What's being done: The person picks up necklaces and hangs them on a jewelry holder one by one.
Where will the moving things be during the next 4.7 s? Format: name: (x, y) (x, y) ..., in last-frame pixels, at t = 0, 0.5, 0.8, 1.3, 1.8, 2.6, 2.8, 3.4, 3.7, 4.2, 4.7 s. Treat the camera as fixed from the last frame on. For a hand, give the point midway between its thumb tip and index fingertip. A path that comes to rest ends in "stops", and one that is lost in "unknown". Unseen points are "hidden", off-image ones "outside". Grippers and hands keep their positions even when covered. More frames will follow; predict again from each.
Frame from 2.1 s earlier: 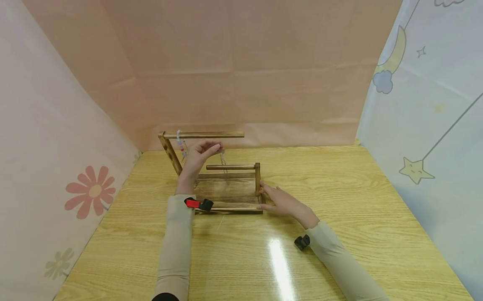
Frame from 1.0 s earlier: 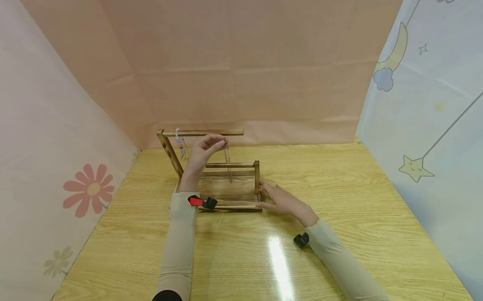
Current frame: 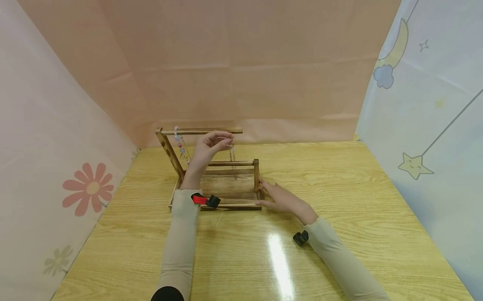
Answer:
silver link chain necklace: (233, 157) (236, 155) (238, 155) (242, 155) (243, 153) (244, 150) (244, 150) stops
left hand: (232, 138) (236, 135) (239, 135) (244, 134) (246, 131) (246, 127) (246, 126) (246, 124) stops

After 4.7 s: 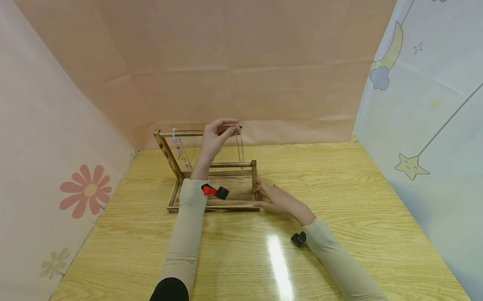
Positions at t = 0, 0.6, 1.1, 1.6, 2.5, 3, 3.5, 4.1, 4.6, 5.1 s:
silver link chain necklace: (240, 148) (235, 146) (231, 146) (228, 148) (224, 149) (219, 150) (216, 150) (212, 150) stops
left hand: (240, 124) (236, 123) (231, 124) (228, 125) (221, 127) (217, 129) (212, 130) (208, 130) (205, 132) (204, 134)

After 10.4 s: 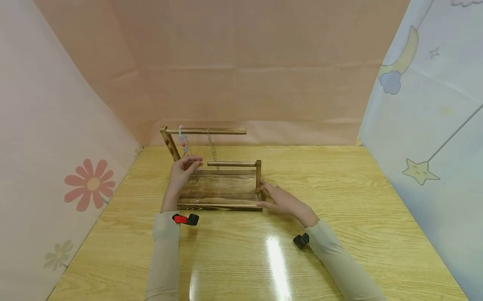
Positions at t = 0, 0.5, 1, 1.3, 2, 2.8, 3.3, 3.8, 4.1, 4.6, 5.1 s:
left hand: (202, 161) (201, 164) (203, 169) (205, 172) (202, 176) (198, 183) (196, 186) (196, 190) (196, 192) stops

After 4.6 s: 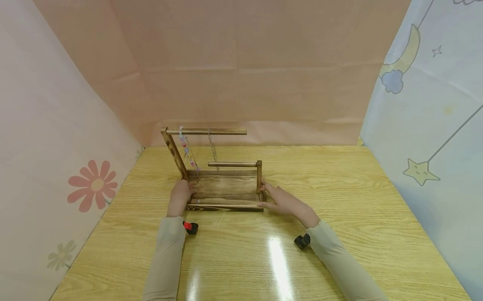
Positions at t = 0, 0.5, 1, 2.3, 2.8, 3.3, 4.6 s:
left hand: (195, 194) (195, 195) (196, 194) (196, 189) (197, 186) (198, 184) (202, 179)

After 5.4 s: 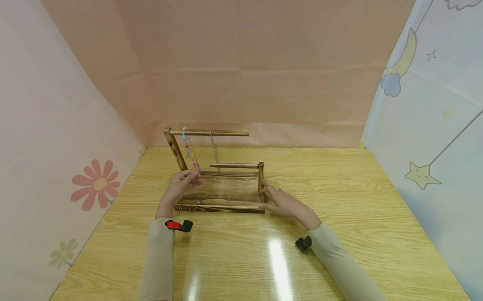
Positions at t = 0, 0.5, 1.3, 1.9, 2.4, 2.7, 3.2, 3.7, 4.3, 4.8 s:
thin gold pendant necklace: (202, 189) (203, 187) (203, 184) (206, 182) (205, 181) (203, 180) (204, 177) (205, 175) (205, 171) (207, 169)
left hand: (201, 177) (200, 177) (201, 175) (204, 173) (203, 170) (202, 168) (202, 165) (204, 163) (205, 159) (207, 156)

